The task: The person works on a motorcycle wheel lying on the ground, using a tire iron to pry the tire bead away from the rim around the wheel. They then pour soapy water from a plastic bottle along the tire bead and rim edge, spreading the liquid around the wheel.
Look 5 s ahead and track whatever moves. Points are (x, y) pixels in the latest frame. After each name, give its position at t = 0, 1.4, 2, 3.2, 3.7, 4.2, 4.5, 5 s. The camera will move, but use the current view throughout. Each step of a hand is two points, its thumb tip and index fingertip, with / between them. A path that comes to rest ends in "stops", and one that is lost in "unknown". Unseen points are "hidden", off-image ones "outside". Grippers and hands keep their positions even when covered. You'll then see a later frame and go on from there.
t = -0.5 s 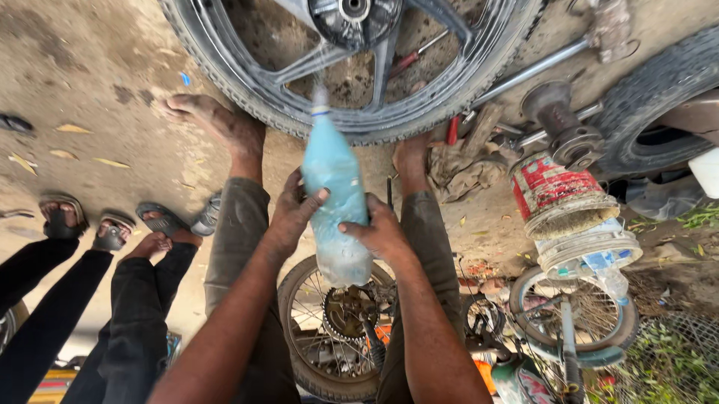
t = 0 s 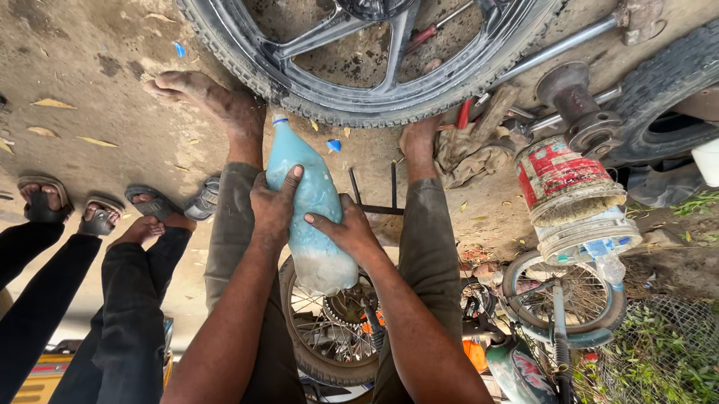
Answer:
plastic bottle of blue soapy water: (311, 208) (382, 218) (420, 185) (399, 209) (351, 226) (403, 206) (425, 184) (459, 151)
left hand: (299, 169)/(287, 170) (384, 174)/(374, 173) (427, 217)/(421, 147) (424, 224)/(411, 172) (358, 178)/(345, 181) (416, 155)/(402, 161) (445, 134)/(417, 129) (480, 116)/(441, 99)
right hand: (308, 220)/(327, 207) (378, 219)/(400, 219) (396, 220)/(408, 199) (465, 170)/(475, 166) (363, 179)/(370, 173) (419, 160)/(430, 154) (447, 139)/(456, 130) (503, 107)/(501, 99)

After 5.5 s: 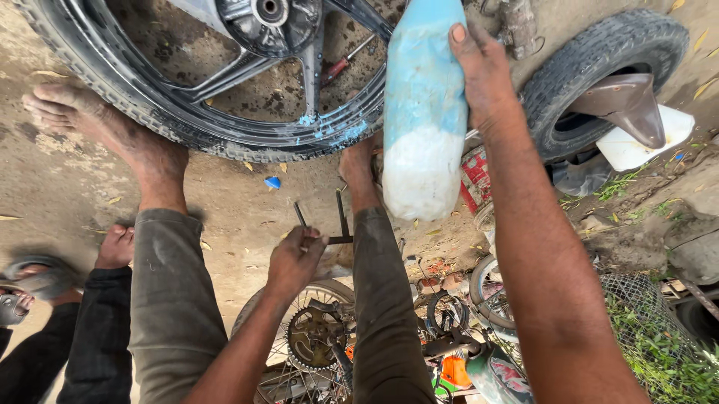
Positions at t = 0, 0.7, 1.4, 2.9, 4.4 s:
plastic bottle of blue soapy water: (425, 103) (341, 5) (207, 66) (281, 260) (333, 263)
left hand: (328, 236)/(320, 233) (289, 180)/(286, 178) (136, 143)/(157, 138) (122, 160)/(155, 154) (149, 155)/(184, 153)
right hand: (459, 31)/(443, 24) outside outside (255, 210)/(273, 195) (334, 208)/(350, 202)

